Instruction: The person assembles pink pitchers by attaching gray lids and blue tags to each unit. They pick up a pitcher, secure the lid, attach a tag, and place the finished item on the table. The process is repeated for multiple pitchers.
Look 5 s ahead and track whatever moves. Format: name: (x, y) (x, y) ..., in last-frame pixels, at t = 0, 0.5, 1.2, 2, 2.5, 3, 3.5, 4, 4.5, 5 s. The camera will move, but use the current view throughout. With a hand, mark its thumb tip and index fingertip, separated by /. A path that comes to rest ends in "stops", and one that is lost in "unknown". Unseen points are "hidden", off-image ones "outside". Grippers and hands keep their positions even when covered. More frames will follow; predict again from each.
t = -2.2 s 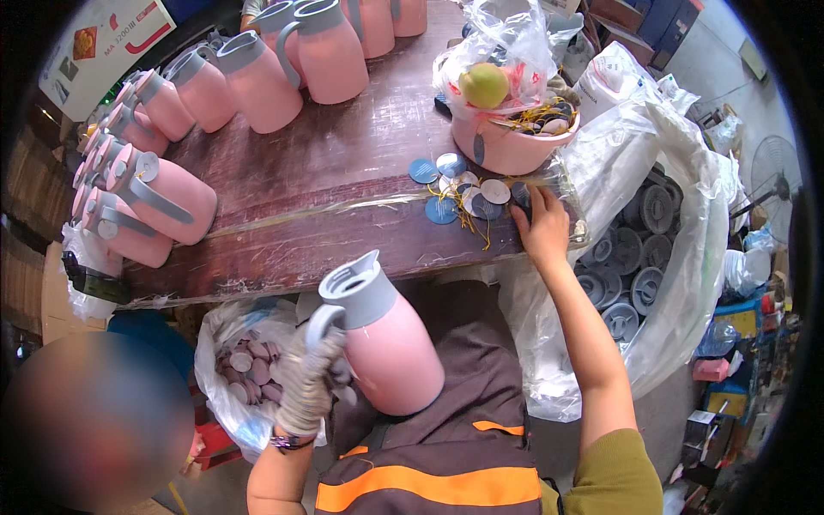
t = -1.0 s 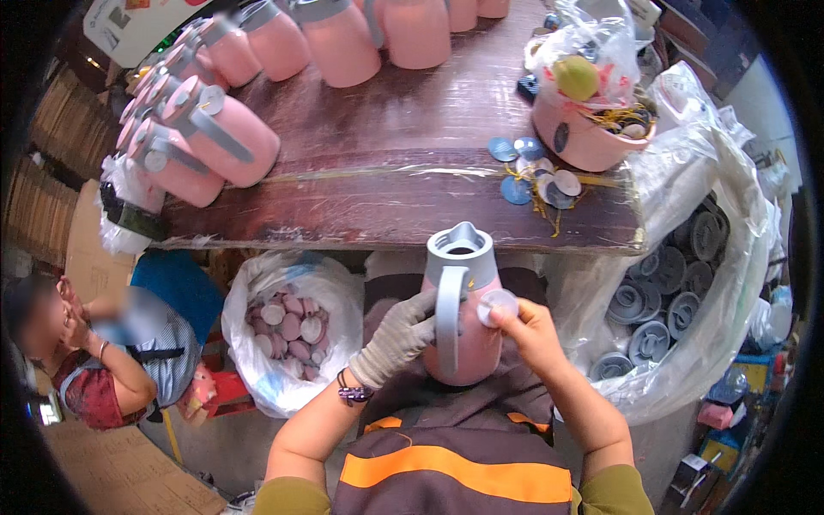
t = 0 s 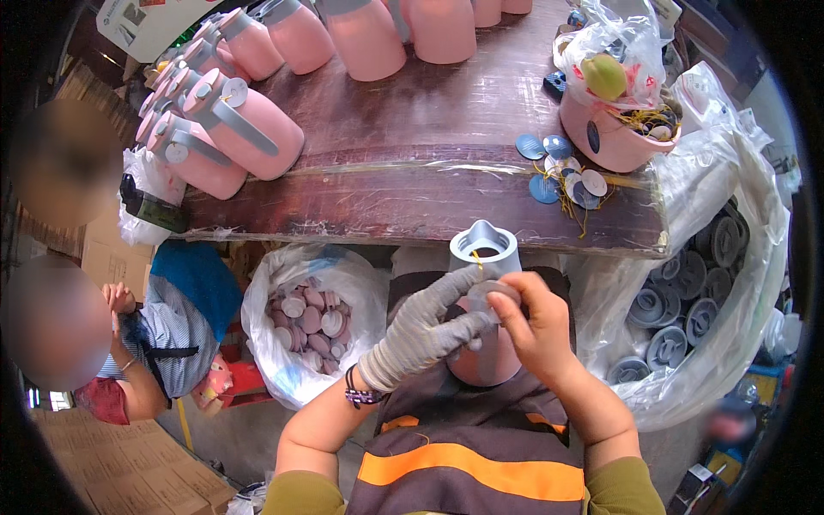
pink pitcher with gray handle: (484, 322) (460, 318) (416, 321) (391, 302) (370, 314) (463, 315) (473, 313) (459, 310) (434, 379) (473, 302)
round blue and white tag with gold string: (491, 300) (391, 261) hidden hidden (383, 320) (454, 318) (491, 309) (476, 336) (474, 325) (459, 323)
pink lid with gray lever: hidden hidden hidden (347, 354) (391, 314) (416, 325) (420, 309) (406, 311) (416, 332) (397, 294)
left hand: (479, 322)/(485, 278) (403, 264)/(400, 246) (358, 403)/(348, 396) (349, 361)/(344, 358) (398, 334)/(371, 274) (425, 346)/(419, 295) (403, 344)/(382, 270) (370, 280)/(368, 236) (379, 287)/(420, 284) (426, 324)/(393, 243)
right hand: (493, 299)/(500, 287) (514, 327)/(500, 322) (523, 307)/(516, 299) (484, 321)/(496, 294) (442, 381)/(431, 341) (490, 382)/(483, 343) (508, 384)/(517, 331) (470, 405)/(476, 360) (529, 385)/(499, 336) (462, 387)/(443, 342)

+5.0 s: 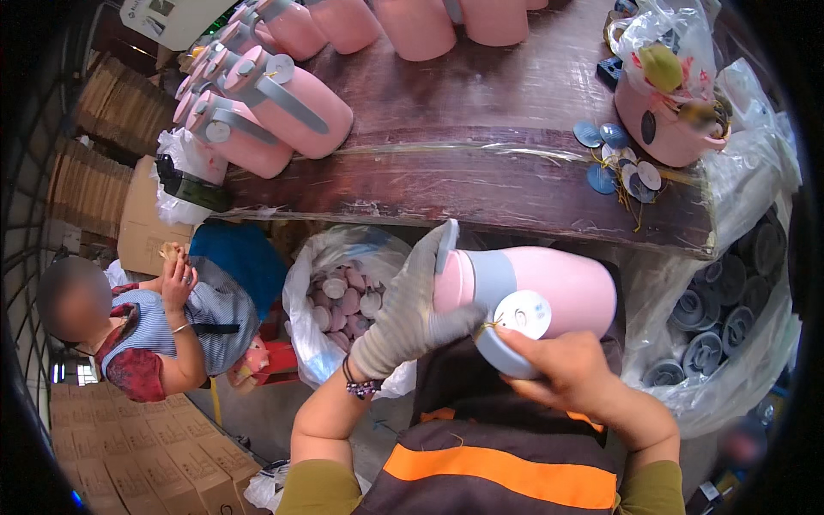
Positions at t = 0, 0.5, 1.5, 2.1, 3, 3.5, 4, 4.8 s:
pink pitcher with gray handle: (538, 294) (432, 291) (460, 333) (391, 300) (293, 119) (283, 115) stops
pink pitcher with gray handle: (496, 21) (496, 21) (496, 21) (496, 21) outside (491, 134) (535, 346) (557, 299)
round blue and white tag with gold string: (521, 315) (439, 246) (400, 295) (352, 329) (259, 126) stops
pink lid with gray lever: (449, 281) (328, 338) (318, 310) (254, 161) (232, 81) stops
left hand: (483, 313)/(451, 228) (378, 324)/(359, 230) (422, 315)/(410, 272) (363, 324)/(339, 304) (362, 167)/(330, 142) (342, 158)/(330, 147) (517, 287)/(512, 278) (471, 275)/(489, 269)
right hand: (512, 380)/(499, 333) (533, 300)/(550, 221) (471, 352)/(483, 326) (476, 333)/(484, 302) (432, 1)/outside (560, 131)/(551, 162) (664, 282)/(662, 283) (628, 353)/(648, 317)

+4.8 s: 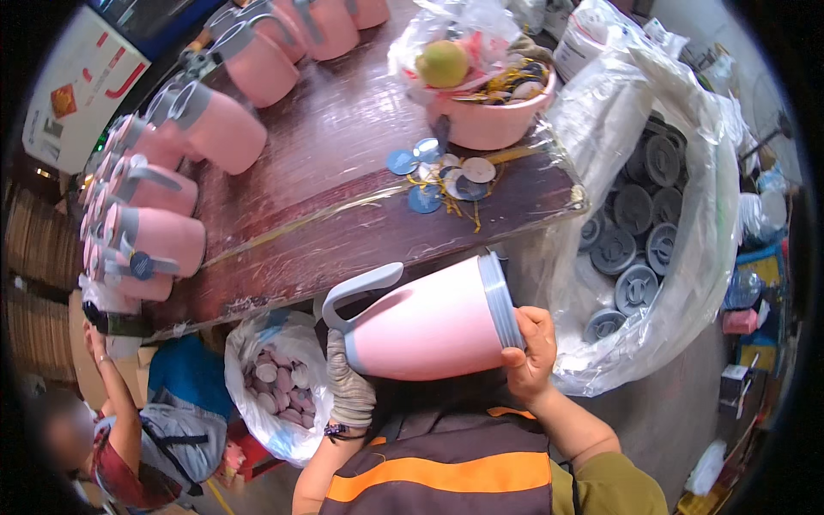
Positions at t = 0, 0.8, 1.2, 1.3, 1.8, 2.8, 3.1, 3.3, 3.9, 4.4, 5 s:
pink pitcher with gray handle: (422, 324) (369, 343) (352, 351) (358, 337) (376, 363) (307, 383) (359, 357) (341, 357) (348, 344) (348, 349) (334, 364)
round blue and white tag with gold string: (400, 161) (400, 161) (400, 161) (400, 161) (400, 161) (400, 161) (407, 155) (410, 151) (451, 315) (436, 332) (408, 323)
round gray base cap: (502, 306) (473, 307) (439, 318) (443, 302) (492, 340) hidden hidden hidden hidden hidden hidden
left hand: (333, 334)/(354, 320) (297, 345)/(315, 325) (297, 354)/(324, 340) (285, 356)/(313, 337) (313, 354)/(333, 339) (325, 344)/(321, 317) (394, 333)/(386, 302) (383, 343)/(375, 315) (417, 357)/(399, 333) (402, 342)/(396, 327) (381, 345)/(377, 303)
right hand: (501, 351)/(518, 306) (483, 365)/(469, 313) (463, 383)/(446, 316) (501, 326)/(476, 248) (489, 269)/(450, 236) (405, 196)/(408, 180) (401, 153)/(413, 137) (401, 156)/(416, 152) (441, 326)/(447, 310) (428, 342)/(418, 337) (422, 318)/(417, 301)

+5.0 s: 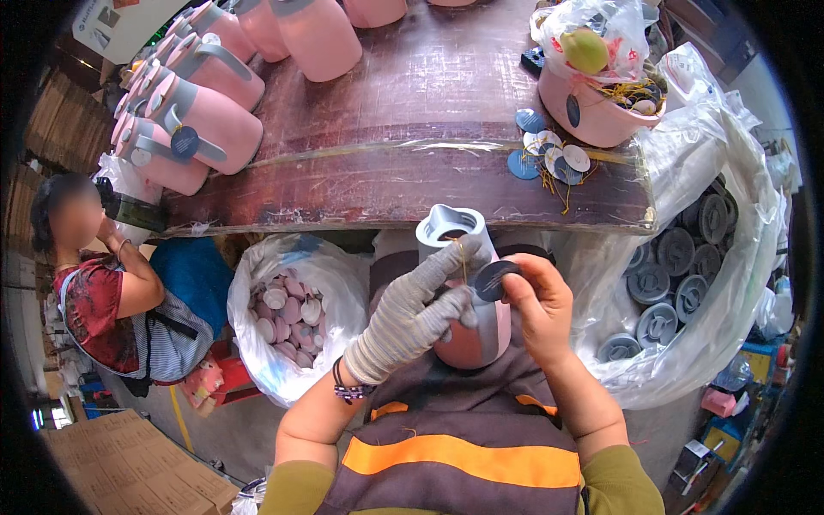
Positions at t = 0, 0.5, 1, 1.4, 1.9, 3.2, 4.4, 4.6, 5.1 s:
pink pitcher with gray handle: (466, 296) (452, 302) (386, 325) (358, 308) (306, 311) (406, 313) (415, 300) (374, 311) (213, 150)
round blue and white tag with gold string: (496, 279) (392, 234) (415, 309) (383, 315) (346, 338) (398, 384) (435, 368) (414, 375) (235, 163)
pink lid with gray lever: hidden hidden hidden hidden (306, 298) (354, 300) (390, 358) (380, 367) (197, 104)
left hand: (463, 295)/(469, 250) (395, 245)/(394, 222) (379, 325)/(385, 314) (345, 323)/(339, 314) (315, 315)/(300, 266) (284, 285)/(308, 257) (397, 393)/(407, 305) (386, 391)/(404, 325) (345, 224)/(341, 205)
right hand: (508, 279)/(506, 261) (499, 319)/(489, 301) (489, 323)/(486, 303) (453, 319)/(456, 300) (406, 359)/(402, 320) (448, 367)/(447, 321) (473, 337)/(477, 277) (462, 346)/(475, 295) (266, 176)/(266, 162)

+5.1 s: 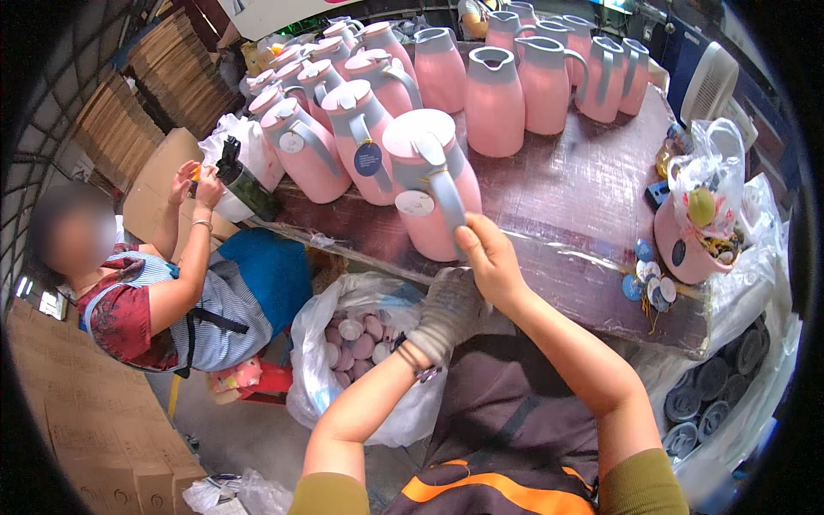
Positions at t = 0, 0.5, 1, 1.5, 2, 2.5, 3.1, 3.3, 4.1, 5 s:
pink pitcher with gray handle: (435, 191) (403, 157) (415, 163) stops
pink pitcher with gray handle: (494, 103) (495, 109) (568, 316) (516, 420) (539, 371) (564, 383) (576, 387) (570, 386) (567, 372) (548, 414)
round blue and white tag with gold string: (415, 203) (373, 162) stops
pink lid with gray lever: (418, 134) (383, 102) stops
round gray base cap: hidden hidden hidden hidden (688, 442) (666, 399) (655, 391) (655, 393) (646, 382) (582, 441)
left hand: (493, 298)/(492, 280) (456, 236)/(430, 200) (473, 235)/(472, 220) (572, 349)/(557, 325) (552, 322)/(547, 314) (543, 356)/(550, 355) (530, 367)/(540, 363) (521, 362)/(535, 361) (517, 358)/(522, 339) (598, 344)/(599, 343)
right hand: (462, 235)/(460, 220) (502, 85)/(496, 61) (653, 238)/(640, 242) (683, 384)/(686, 384) (679, 443)/(682, 450) (653, 429)/(661, 427) (645, 432)/(648, 427) (641, 442)/(650, 434) (669, 386)/(656, 344) (665, 293)/(673, 284)

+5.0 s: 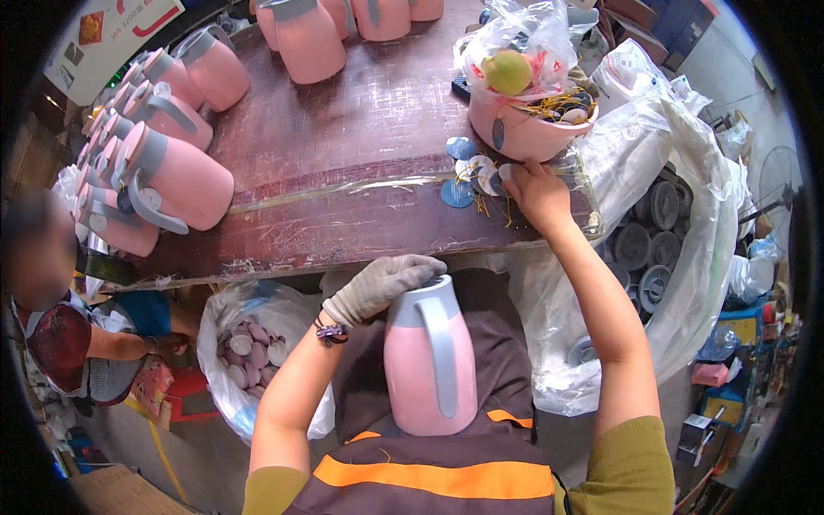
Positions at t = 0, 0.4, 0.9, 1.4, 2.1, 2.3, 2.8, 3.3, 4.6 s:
pink pitcher with gray handle: (430, 357) (429, 344) (434, 351) (434, 352) (427, 347) (425, 350) (428, 351) (382, 371) (372, 351)
round blue and white tag with gold string: (510, 174) (496, 265) (462, 295) (462, 292) (425, 273) (418, 278) (365, 350) (361, 353) (369, 307)
round gray base cap: (459, 383) (439, 414) (441, 403) (441, 403) (436, 403) (433, 404) hidden hidden hidden
left hand: (425, 272)/(437, 267) (415, 308)/(399, 279) (435, 321)/(434, 294) (424, 306)/(425, 294) (425, 283)/(422, 251) (423, 287)/(420, 262) (362, 349)/(365, 339) (308, 375)/(309, 370) (317, 361)/(313, 351)
right hand: (511, 180)/(518, 168) (503, 266)/(504, 263) (462, 302)/(456, 297) (462, 300)/(454, 295) (441, 268)/(441, 259) (432, 294)/(424, 293) (469, 357)/(472, 342) (401, 378)/(381, 347) (405, 332)/(408, 298)

